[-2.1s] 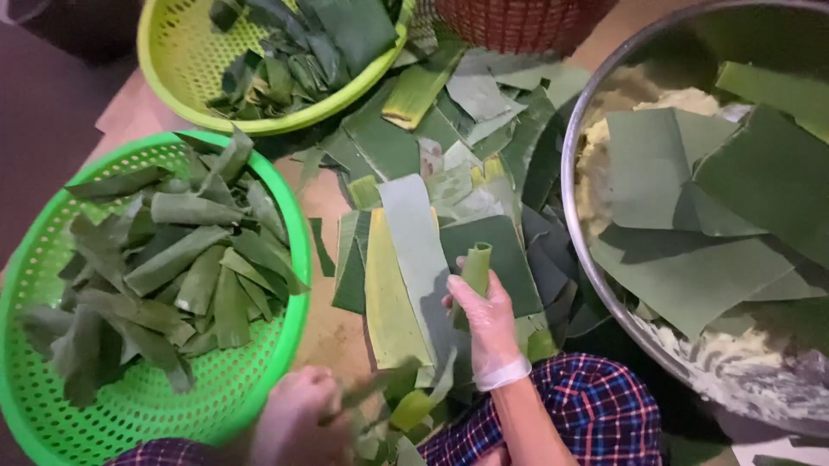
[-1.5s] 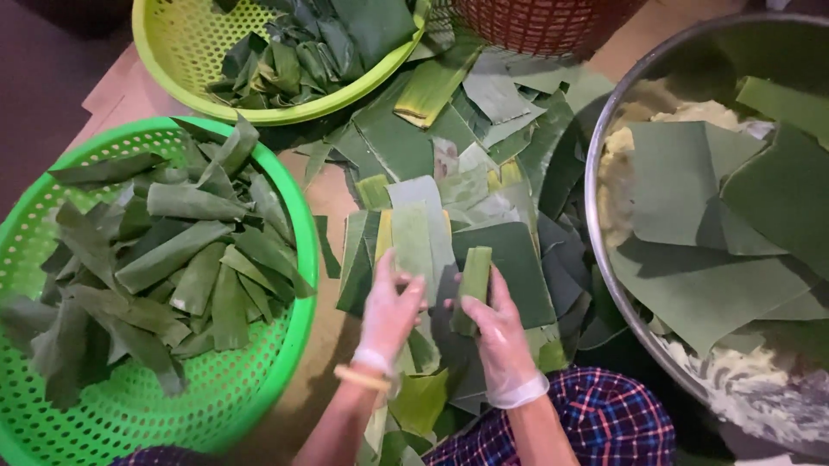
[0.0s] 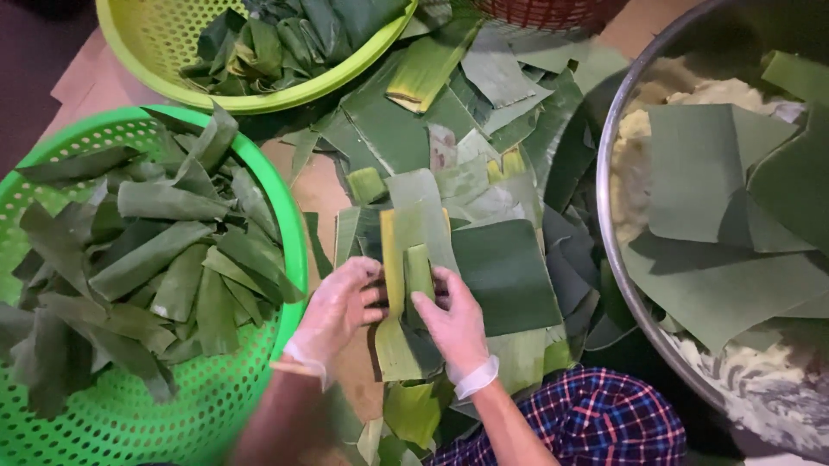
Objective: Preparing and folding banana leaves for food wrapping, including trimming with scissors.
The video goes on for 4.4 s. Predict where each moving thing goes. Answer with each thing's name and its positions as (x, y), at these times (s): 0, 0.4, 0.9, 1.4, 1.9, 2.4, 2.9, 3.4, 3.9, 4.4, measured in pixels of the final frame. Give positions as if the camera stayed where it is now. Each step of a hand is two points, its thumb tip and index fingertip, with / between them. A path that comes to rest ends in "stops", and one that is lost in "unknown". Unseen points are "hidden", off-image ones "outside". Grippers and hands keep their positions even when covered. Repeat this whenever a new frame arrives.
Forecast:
small rolled banana leaf parcel: (418, 277) (412, 271) (311, 275) (348, 294) (350, 299) hidden hidden hidden hidden hidden
yellow-green banana leaf wrapper: (394, 295) (406, 289) (328, 315) (359, 324) (368, 329) (371, 319) (382, 329) (370, 333) (378, 331) (354, 324)
pale grey-green leaf strip: (420, 230) (410, 235) (301, 252) (319, 261) (332, 267) (346, 276) (359, 267) (331, 268) (345, 276) (304, 260)
left hand: (372, 270)/(377, 265) (415, 297)/(412, 273) (323, 303)/(333, 264) (365, 309)/(365, 290) (366, 314)/(365, 286) (331, 293)/(337, 269) (386, 312)/(406, 294) (378, 316)/(375, 297) (392, 324)/(396, 287) (352, 301)/(359, 268)
right hand: (411, 297)/(429, 273) (417, 296)/(421, 282) (407, 377)/(402, 372) (391, 333)/(389, 296) (407, 336)/(409, 287) (405, 351)/(405, 301) (403, 351)/(399, 319) (408, 332)/(405, 322) (403, 341)/(389, 313) (383, 367)/(381, 336)

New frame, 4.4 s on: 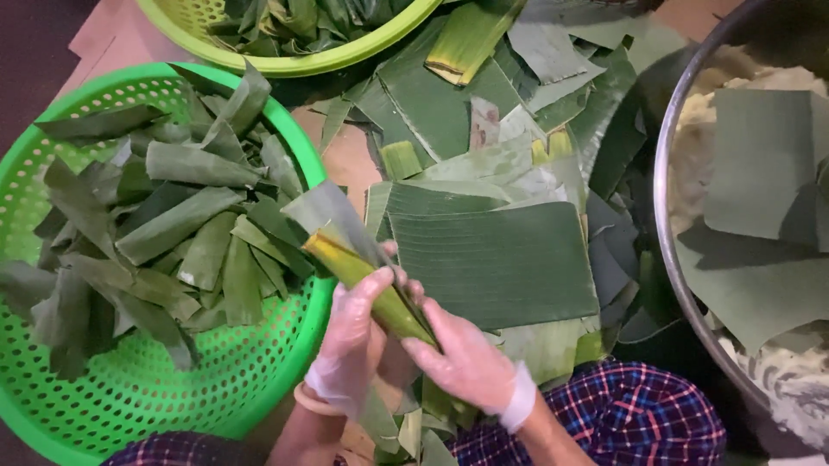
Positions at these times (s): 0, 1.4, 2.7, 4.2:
yellow-green banana leaf wrapper: (385, 300) (362, 282) (454, 338) (483, 340)
pale grey-green leaf strip: (339, 230) (286, 224) (460, 270) (541, 274)
left hand: (384, 276)/(390, 243) (410, 302)/(411, 280) (477, 392)/(478, 356) (472, 399)/(475, 363)
right hand: (412, 345)/(408, 314) (417, 349)/(434, 280) (522, 433)/(522, 427) outside

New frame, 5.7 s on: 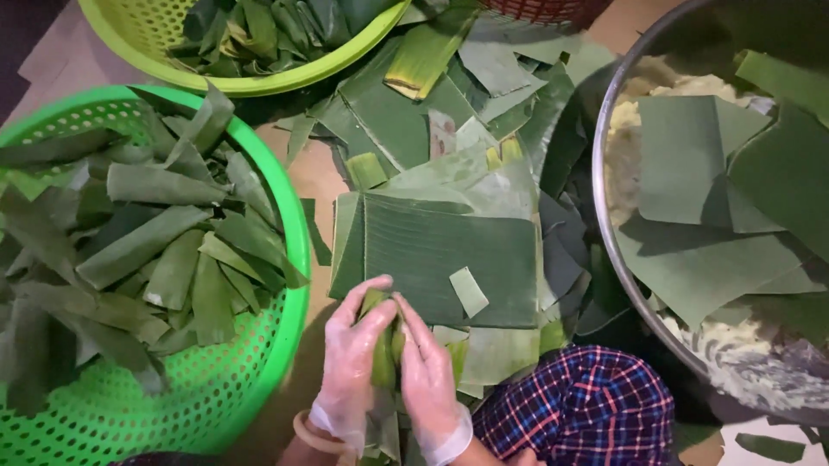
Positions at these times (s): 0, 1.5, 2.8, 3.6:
yellow-green banana leaf wrapper: (385, 339) (515, 252) (443, 243) (558, 293)
dark ribbed leaf piece: hidden hidden (423, 211) (467, 232)
left hand: (391, 314)/(392, 284) (509, 95)/(506, 75) (384, 259)/(378, 265) (377, 303)/(380, 282)
right hand: (406, 342)/(399, 302) (535, 279)/(527, 251) (454, 251)/(460, 232) (589, 327)/(571, 271)

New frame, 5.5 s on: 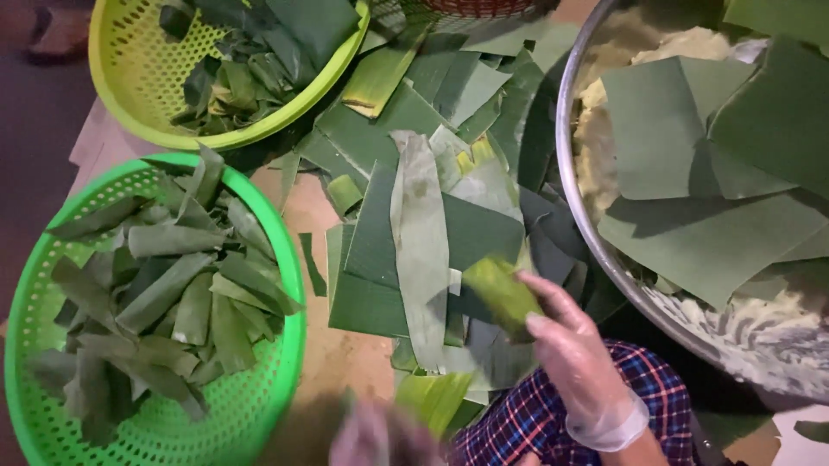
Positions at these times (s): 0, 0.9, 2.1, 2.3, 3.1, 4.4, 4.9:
yellow-green banana leaf wrapper: (504, 296) (392, 326) (386, 338) (382, 345) (386, 343) (306, 241) (215, 85)
thin leaf tying strip: hidden (373, 352) (441, 302) (386, 323) (386, 336) hidden hidden
right hand: (527, 325)/(512, 278) (414, 347)/(400, 307) (412, 332)/(399, 322) (412, 346)/(389, 319) (399, 345)/(397, 333) (442, 287)/(458, 231) (442, 285)/(443, 232)

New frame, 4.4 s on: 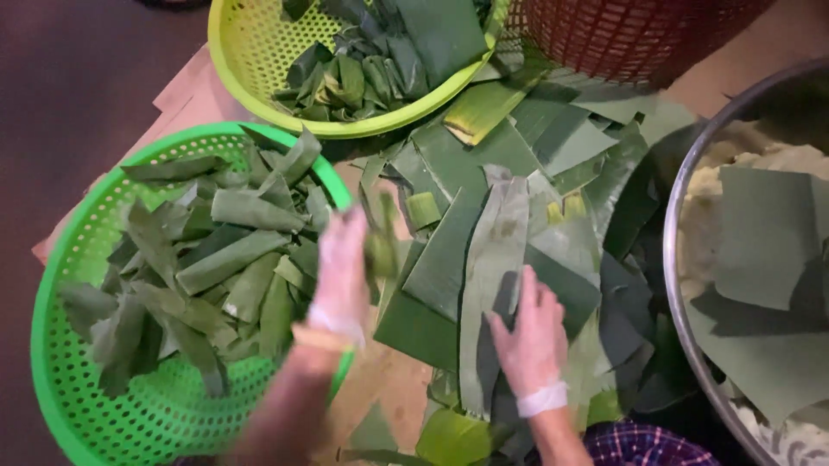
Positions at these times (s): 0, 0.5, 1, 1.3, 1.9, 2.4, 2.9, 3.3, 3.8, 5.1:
yellow-green banana leaf wrapper: (380, 243) (324, 76) stops
large rectangular banana leaf sheet: (421, 330) (421, 330) (456, 327) (527, 303) (456, 306) (489, 319) (486, 312) (497, 290) (497, 290) (500, 299)
long pale leaf strip: (494, 278) (494, 278) (513, 325) (533, 305) (562, 276) hidden hidden hidden hidden hidden
leaf roll with dough filling: (306, 256) (306, 256) (306, 256) (306, 256) (306, 256) (306, 256) (306, 256) (306, 256) (297, 274) (421, 289)
left hand: (373, 238)/(377, 201) (434, 268)/(410, 220) (423, 289)/(431, 273) (444, 391)/(457, 387) (459, 372)/(452, 326) (407, 352)/(394, 310) (402, 359)/(385, 327) (307, 279)/(311, 237) (314, 306)/(303, 283) (417, 333)/(385, 299)
right hand: (495, 322)/(527, 272) (496, 320)/(514, 269) outside (596, 448)/(629, 382) (538, 350)/(561, 309) outside (503, 448)/(489, 386) (527, 379)/(524, 329) (518, 390)/(519, 345) (423, 302)/(440, 293)

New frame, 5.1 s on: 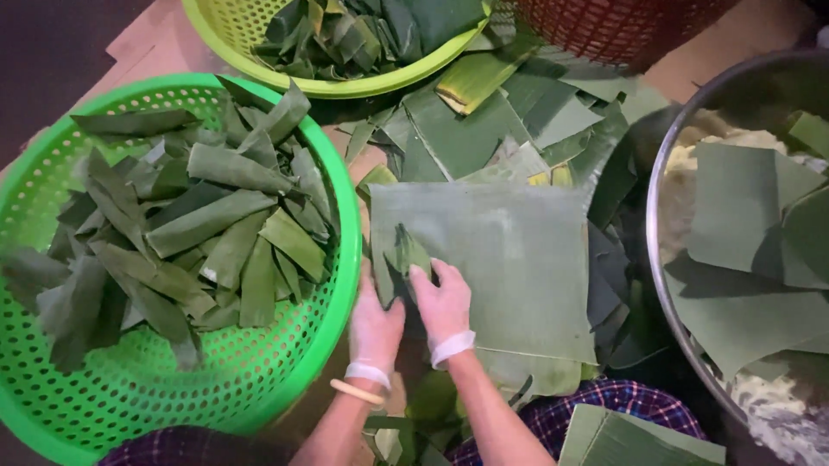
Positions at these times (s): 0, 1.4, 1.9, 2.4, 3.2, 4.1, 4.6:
large rectangular banana leaf sheet: (482, 269) (475, 276) (463, 283) (448, 289) (515, 274) (573, 188) (564, 270)
leaf roll with dough filling: (411, 255) hidden hidden hidden (372, 277) stops
left hand: (401, 301)/(369, 267) (401, 290)/(387, 285) (403, 290)/(392, 294) (426, 300)/(392, 270) (404, 332)/(403, 296) (568, 224)/(559, 202) (561, 364)/(573, 291)
right hand: (413, 268)/(427, 262) (415, 321)/(413, 293) (415, 328)/(415, 297) (448, 305)/(449, 290) (604, 289)/(632, 236) (641, 313)/(627, 299) outside

